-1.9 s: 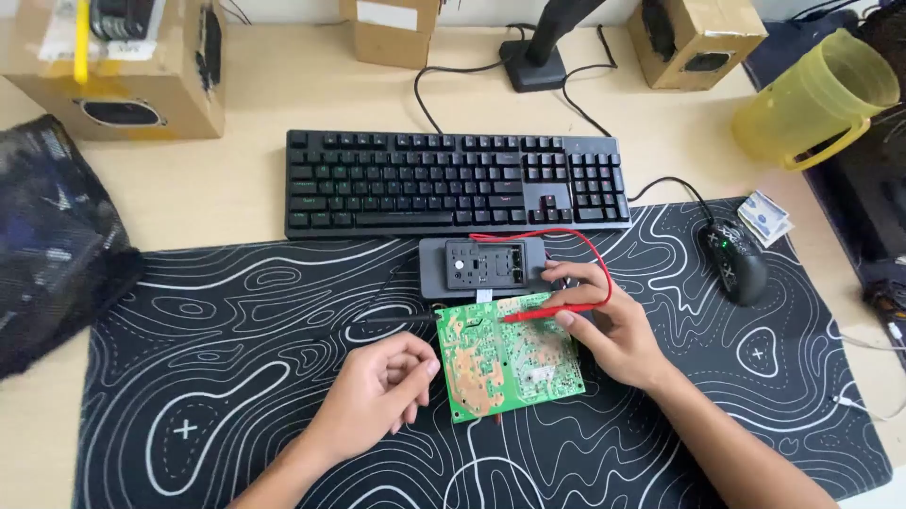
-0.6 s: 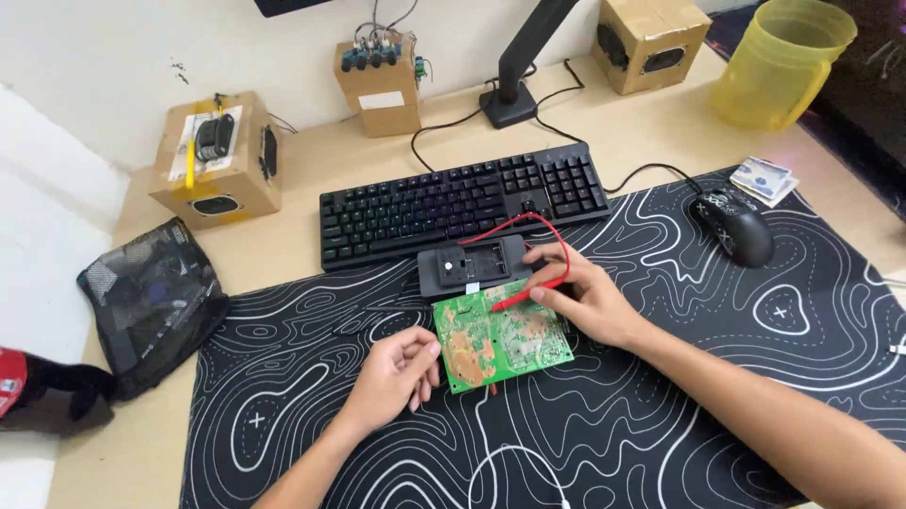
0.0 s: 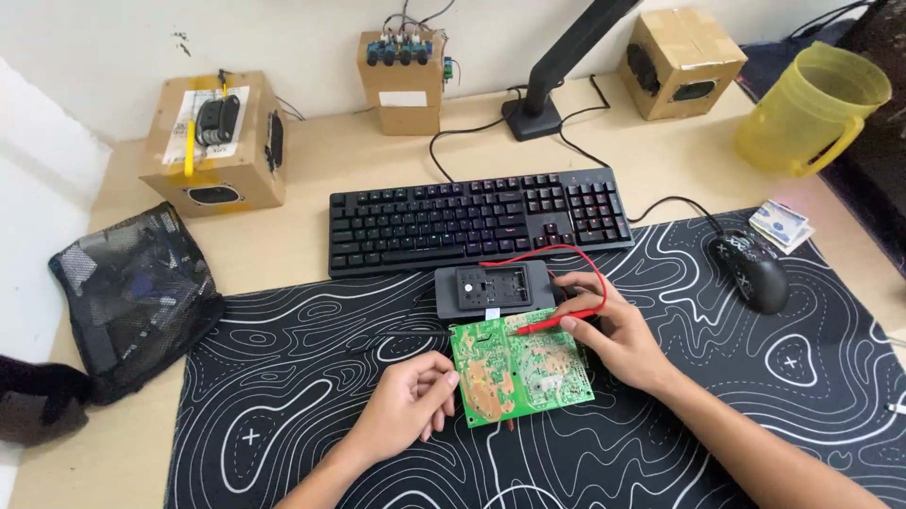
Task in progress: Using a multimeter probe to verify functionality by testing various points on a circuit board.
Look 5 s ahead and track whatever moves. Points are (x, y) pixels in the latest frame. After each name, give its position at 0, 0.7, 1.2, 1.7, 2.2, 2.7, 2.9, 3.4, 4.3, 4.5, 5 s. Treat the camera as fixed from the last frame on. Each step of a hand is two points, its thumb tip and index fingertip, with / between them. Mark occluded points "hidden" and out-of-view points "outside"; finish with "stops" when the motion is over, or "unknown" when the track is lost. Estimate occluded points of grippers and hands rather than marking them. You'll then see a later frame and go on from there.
red multimeter probe: (555, 321) (557, 317) (572, 306) (585, 304) (578, 311) (578, 310) (575, 309) (577, 309) (571, 315) (573, 318) (572, 338)
right hand: (564, 321)/(551, 318) (567, 316)/(554, 312) (584, 304)/(570, 303) (598, 300)/(583, 301) (591, 302)/(577, 305) (588, 303)/(575, 306) (586, 302)/(573, 305) (586, 302)/(573, 307) (581, 309)/(569, 311) (584, 312)/(571, 316) (582, 341)/(568, 331)

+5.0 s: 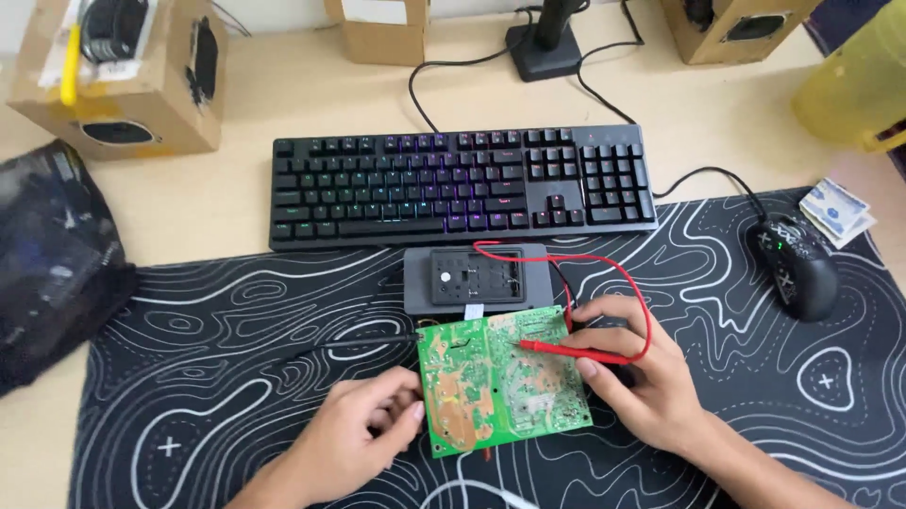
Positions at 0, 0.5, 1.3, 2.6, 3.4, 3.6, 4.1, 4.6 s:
red multimeter probe: (572, 352) (574, 348) (584, 342) stops
black multimeter probe: (368, 341) (368, 341) (368, 341) (365, 343) (373, 320) (373, 340) (394, 308) (414, 306)
left hand: (424, 410)/(430, 411) (427, 415)/(431, 419) (431, 432)/(429, 338) (419, 433)/(430, 342) (413, 391)/(429, 341) (414, 381)/(430, 334) (417, 381)/(431, 348) (420, 373)/(435, 357)
right hand: (584, 359)/(568, 342) (588, 353)/(571, 339) (596, 343)/(576, 333) (586, 340)/(570, 330) (576, 341)/(563, 332) stops

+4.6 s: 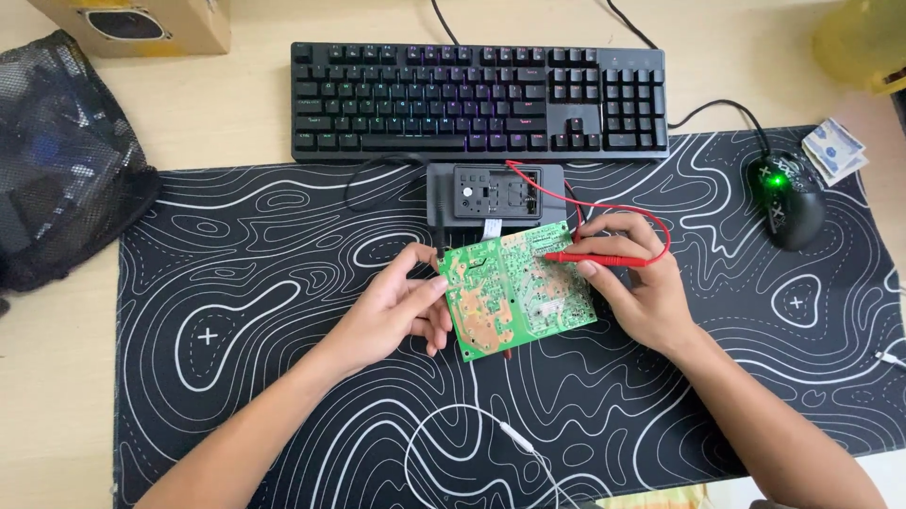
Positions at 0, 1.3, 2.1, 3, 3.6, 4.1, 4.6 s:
red multimeter probe: (592, 259) (590, 262) (599, 255) (609, 249) (598, 255) (586, 261) (584, 270)
black multimeter probe: (439, 219) (419, 211) stops
left hand: (441, 282)/(453, 270) (448, 245)/(448, 274) stops
right hand: (582, 259)/(570, 248) (579, 263)/(567, 249) (587, 256)/(575, 245) (597, 251)/(582, 243) (586, 257)/(569, 249) (574, 261)/(556, 252) (571, 272)/(555, 267)

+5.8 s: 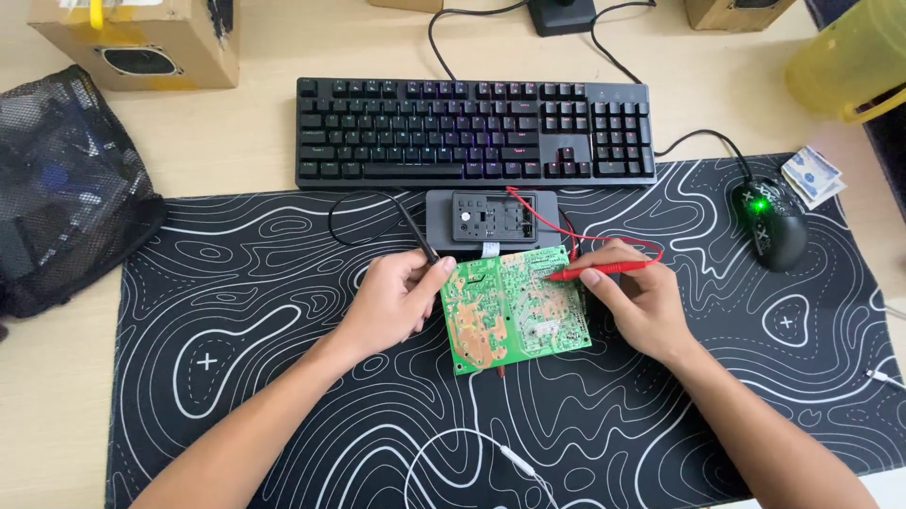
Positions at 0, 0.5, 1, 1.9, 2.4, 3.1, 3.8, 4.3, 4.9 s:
red multimeter probe: (597, 269) (605, 262) (601, 265) (596, 265) (598, 263) (584, 282) (575, 304) (580, 286) (588, 269)
right hand: (585, 270)/(570, 270) (593, 262)/(577, 264) (591, 264)/(576, 266) (584, 264)/(569, 268) (586, 264)/(573, 268) (572, 282)/(558, 279) (558, 307)/(547, 308) (566, 288)/(554, 287) (578, 269)/(564, 272)

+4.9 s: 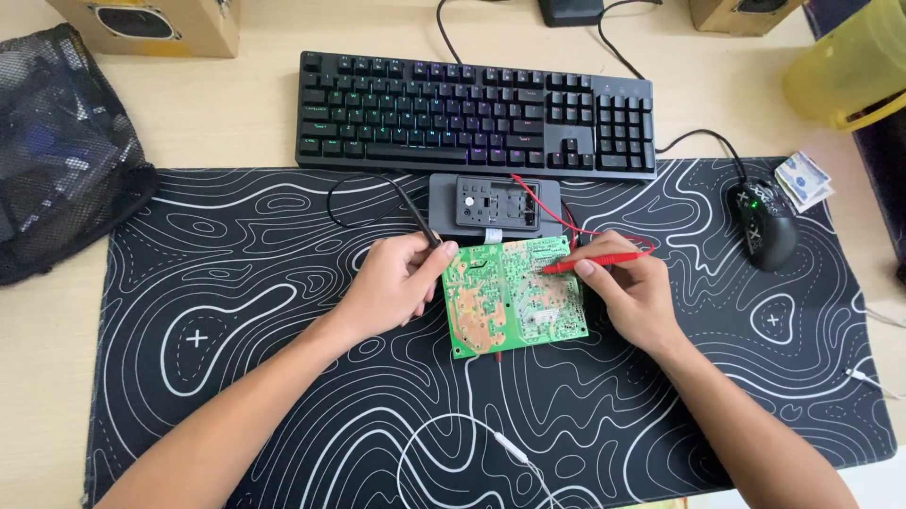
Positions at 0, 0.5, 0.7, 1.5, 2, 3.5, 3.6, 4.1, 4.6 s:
red multimeter probe: (589, 262) (595, 257) (596, 256) (594, 258) (594, 260) (567, 301) (566, 302) (563, 297) (558, 298)
right hand: (578, 261)/(564, 264) (584, 255)/(568, 260) (584, 253)/(570, 259) (582, 257)/(565, 258) (583, 260)/(568, 259) (547, 305)/(535, 298) (544, 307)/(533, 298) (545, 302)/(537, 290) (539, 300)/(531, 287)

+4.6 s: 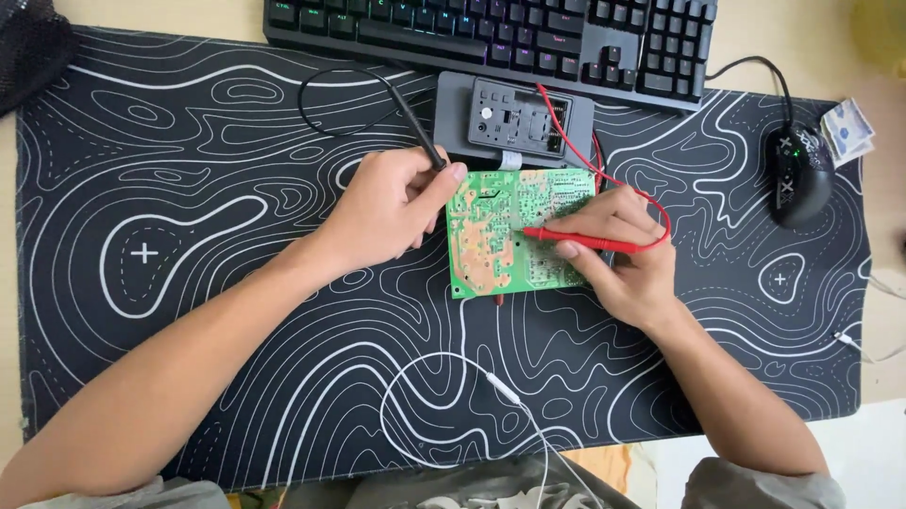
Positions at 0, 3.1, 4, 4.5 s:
red multimeter probe: (579, 240) (612, 210) (603, 228) (611, 214)
black multimeter probe: (419, 131) (404, 166) stops
right hand: (557, 240)/(549, 225) (599, 212)/(586, 197) (609, 225)/(572, 211) (615, 211)/(587, 199)

